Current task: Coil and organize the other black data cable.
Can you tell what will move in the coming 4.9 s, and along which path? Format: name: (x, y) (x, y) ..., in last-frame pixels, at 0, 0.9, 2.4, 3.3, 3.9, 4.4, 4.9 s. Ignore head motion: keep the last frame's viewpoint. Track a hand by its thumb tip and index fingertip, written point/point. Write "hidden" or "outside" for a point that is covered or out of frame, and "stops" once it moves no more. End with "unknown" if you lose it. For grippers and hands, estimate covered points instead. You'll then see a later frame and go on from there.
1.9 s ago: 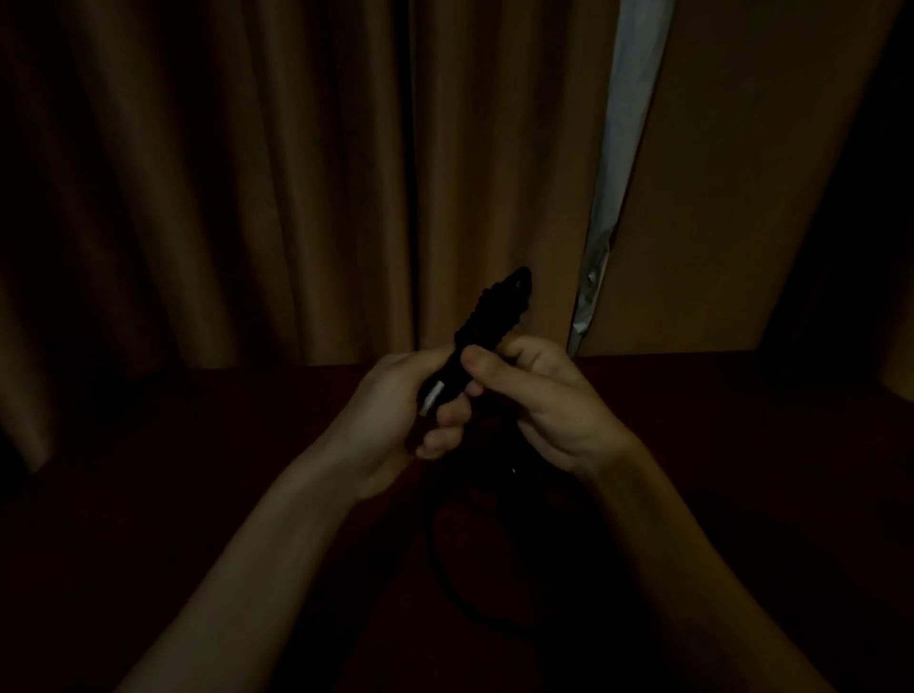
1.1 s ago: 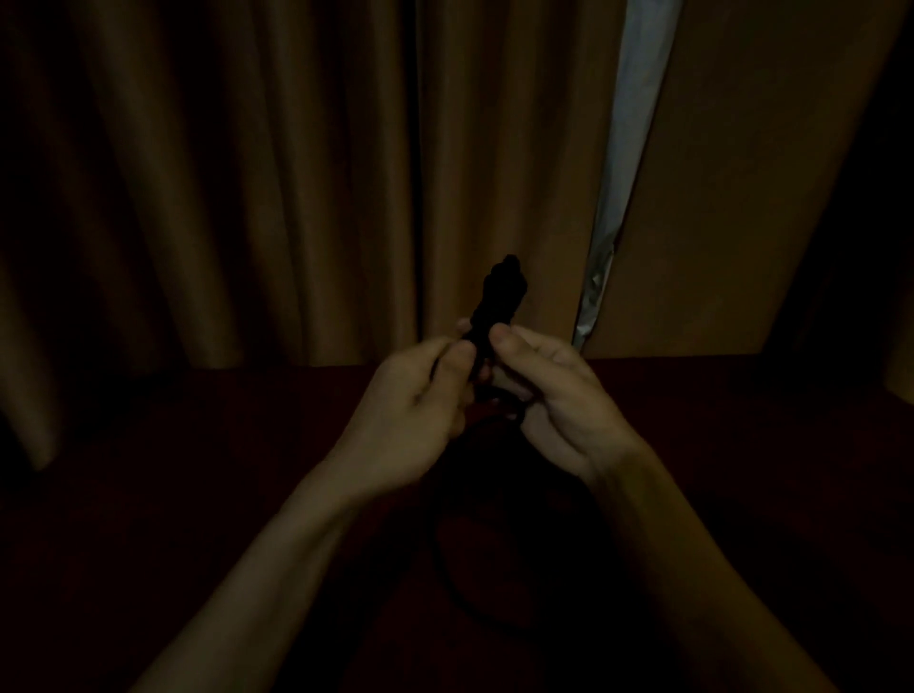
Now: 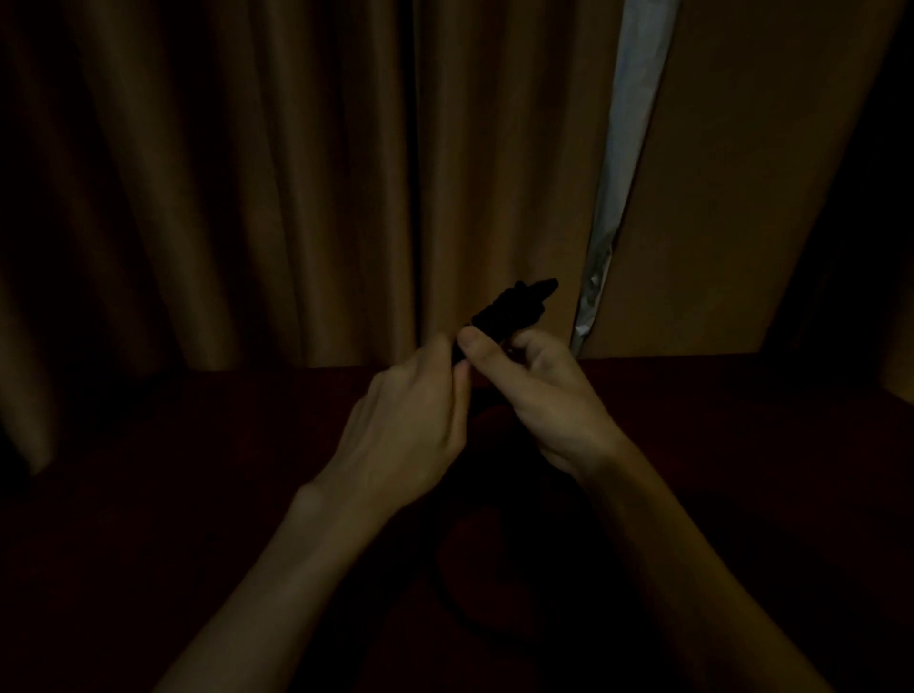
black data cable: (493, 323) (422, 328) (469, 332) (507, 339) (487, 329) (501, 328) (490, 309)
left hand: (471, 365)/(468, 359) (390, 334)/(422, 343) (429, 346)/(454, 361) (477, 371)/(470, 354) (461, 344)/(477, 380) (472, 354)/(473, 362) (444, 333)/(462, 366)
right hand: (469, 337)/(456, 348) (468, 355)/(459, 400) (463, 338)/(443, 370) (484, 353)/(482, 380) (496, 327)/(473, 374) (484, 336)/(466, 355) (485, 324)/(464, 347)

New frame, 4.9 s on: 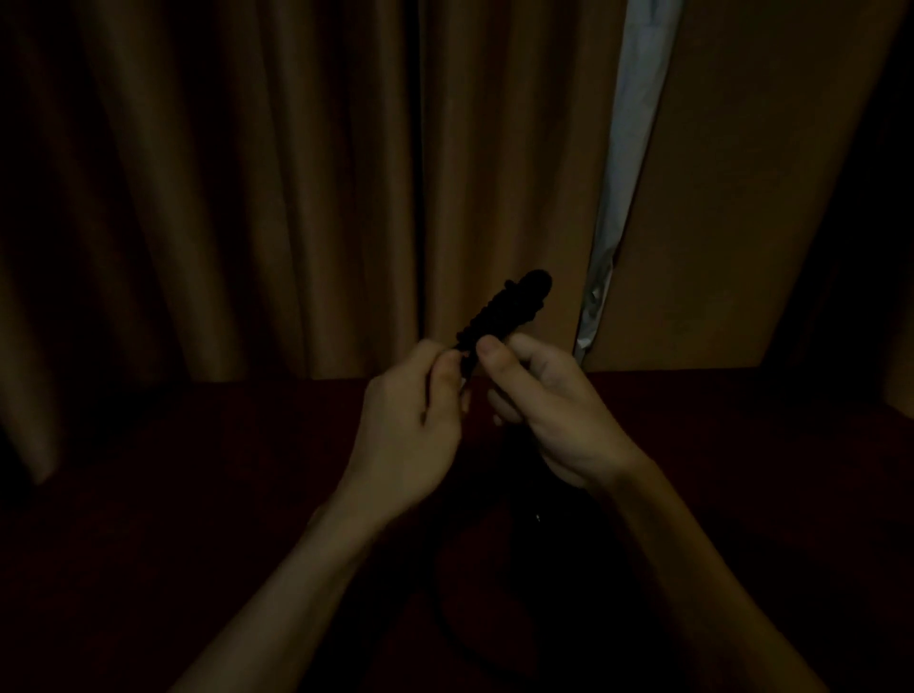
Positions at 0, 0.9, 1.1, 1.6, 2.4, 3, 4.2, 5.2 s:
black data cable: (494, 326) (499, 345) (479, 330) (505, 343) (506, 336) (488, 369) (439, 357) (340, 339)
left hand: (449, 349)/(467, 381) (480, 395)/(467, 380) (456, 354)/(466, 392) (465, 358)/(492, 405) (477, 367)/(501, 372) (475, 407)/(462, 329) (431, 341)/(450, 335) (330, 319)/(338, 311)
right hand: (489, 340)/(469, 362) (472, 351)/(486, 385) (477, 340)/(485, 381) (477, 355)/(474, 386) (492, 360)/(464, 353) (474, 388)/(473, 423) (497, 343)/(472, 355) (541, 392)/(573, 419)

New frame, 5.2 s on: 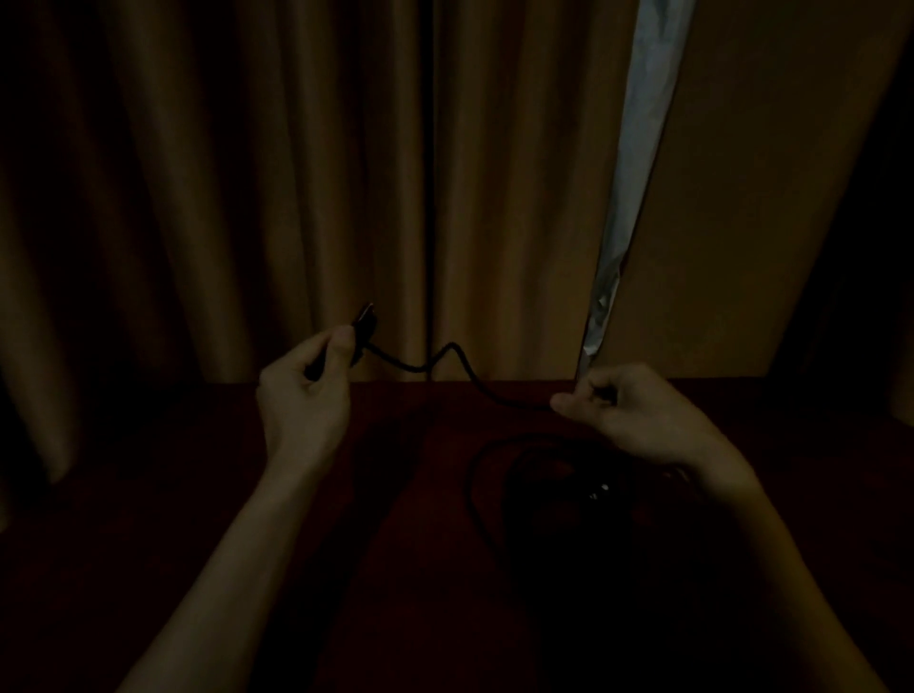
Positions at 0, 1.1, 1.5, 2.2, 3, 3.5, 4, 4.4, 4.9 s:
black data cable: (354, 343) (504, 441) (506, 422) (473, 373) (458, 374) (466, 390) (444, 377) (446, 405) (436, 382)
left hand: (345, 324)/(352, 316) (528, 444)/(542, 421) (551, 433)/(549, 410) (507, 385)/(504, 360) (468, 392)/(460, 335) (473, 368)/(494, 362) (464, 378)/(452, 335) (454, 356)/(466, 379) (458, 372)/(459, 391)
right hand: (549, 398)/(580, 425) (516, 373)/(528, 384) (523, 356)/(531, 372) (524, 348)/(494, 354) (473, 350)/(462, 402) (486, 363)/(451, 373) (468, 352)/(461, 389) (479, 353)/(459, 388) (466, 357)/(439, 388)

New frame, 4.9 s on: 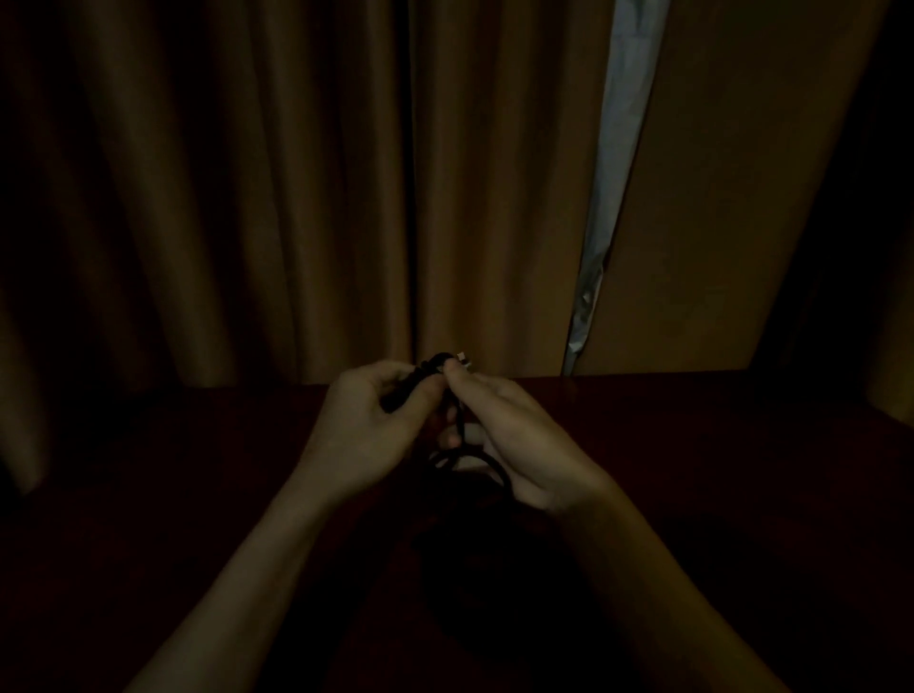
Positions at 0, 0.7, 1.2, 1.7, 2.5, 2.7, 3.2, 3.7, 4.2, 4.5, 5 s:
black data cable: (416, 383) (413, 384) (434, 387) (433, 405) (457, 451) (486, 457) (441, 396) (429, 393) (434, 380) (435, 397) (443, 405)
left hand: (438, 372)/(440, 392) (435, 384)/(442, 346) (442, 386)/(457, 345) (457, 406)/(461, 382) (468, 469)/(484, 467) (519, 481)/(488, 496) (462, 391)/(451, 423) (446, 402)/(440, 368) (441, 374)/(441, 378) (450, 404)/(439, 393) (442, 376)/(476, 391)
right hand: (445, 357)/(419, 388) (430, 389)/(412, 406) (449, 371)/(436, 390) (442, 378)/(419, 401) (476, 385)/(469, 399) (492, 396)/(482, 408) (472, 390)/(449, 408) (451, 371)/(436, 410) (452, 377)/(432, 387) (437, 372)/(430, 408) (452, 378)/(435, 390)

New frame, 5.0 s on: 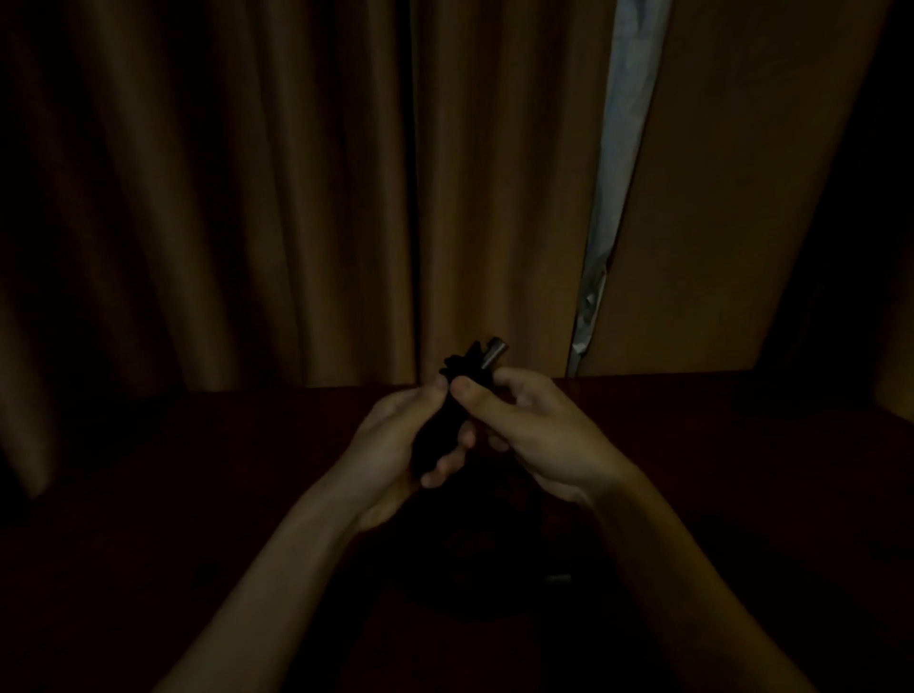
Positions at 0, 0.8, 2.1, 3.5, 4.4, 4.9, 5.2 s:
black data cable: (448, 409) (433, 419) (433, 388) (448, 401) (457, 399) (445, 383) (446, 393)
left hand: (447, 379)/(481, 394) (443, 374)/(474, 413) (448, 390)/(448, 355) (444, 376)/(474, 394) (456, 374)/(481, 402) (461, 391)/(448, 380) (436, 368)/(472, 379)
right hand: (457, 381)/(440, 393) (450, 381)/(427, 403) (457, 363)/(443, 387) (466, 363)/(441, 382) (472, 364)/(450, 382) (464, 372)/(444, 386) (468, 365)/(440, 367)

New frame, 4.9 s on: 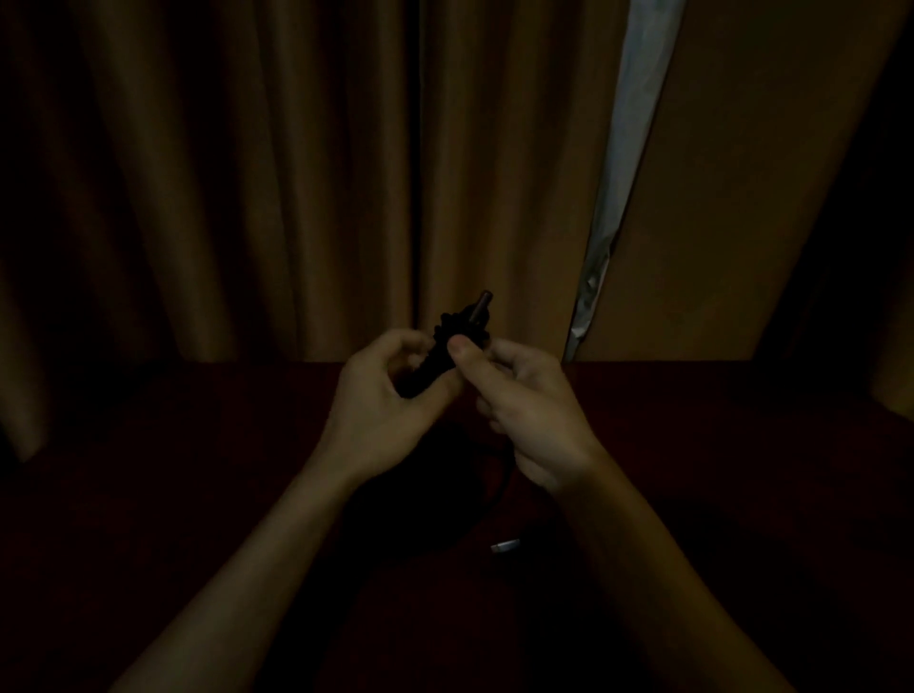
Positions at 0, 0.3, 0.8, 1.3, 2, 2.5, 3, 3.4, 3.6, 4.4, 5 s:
black data cable: (441, 357) (443, 367) (439, 355) (445, 339) (449, 362) (439, 357) (450, 341) (445, 350) (450, 357) (450, 352) (442, 357)
left hand: (457, 366)/(445, 354) (434, 340)/(469, 354) (455, 361)/(439, 337) (447, 348)/(442, 320) (444, 337)/(479, 357) (457, 363)/(444, 326) (439, 337)/(453, 328) (462, 359)/(448, 346) (439, 339)/(472, 361) (441, 351)/(469, 346) (462, 374)/(440, 350)
right hand: (462, 346)/(441, 359) (466, 338)/(438, 340) (459, 338)/(435, 345) (466, 335)/(444, 336) (467, 335)/(446, 351) (465, 337)/(437, 360) (469, 336)/(442, 352) (468, 328)/(440, 358) (470, 330)/(443, 363) (471, 330)/(450, 369) (460, 341)/(436, 360)

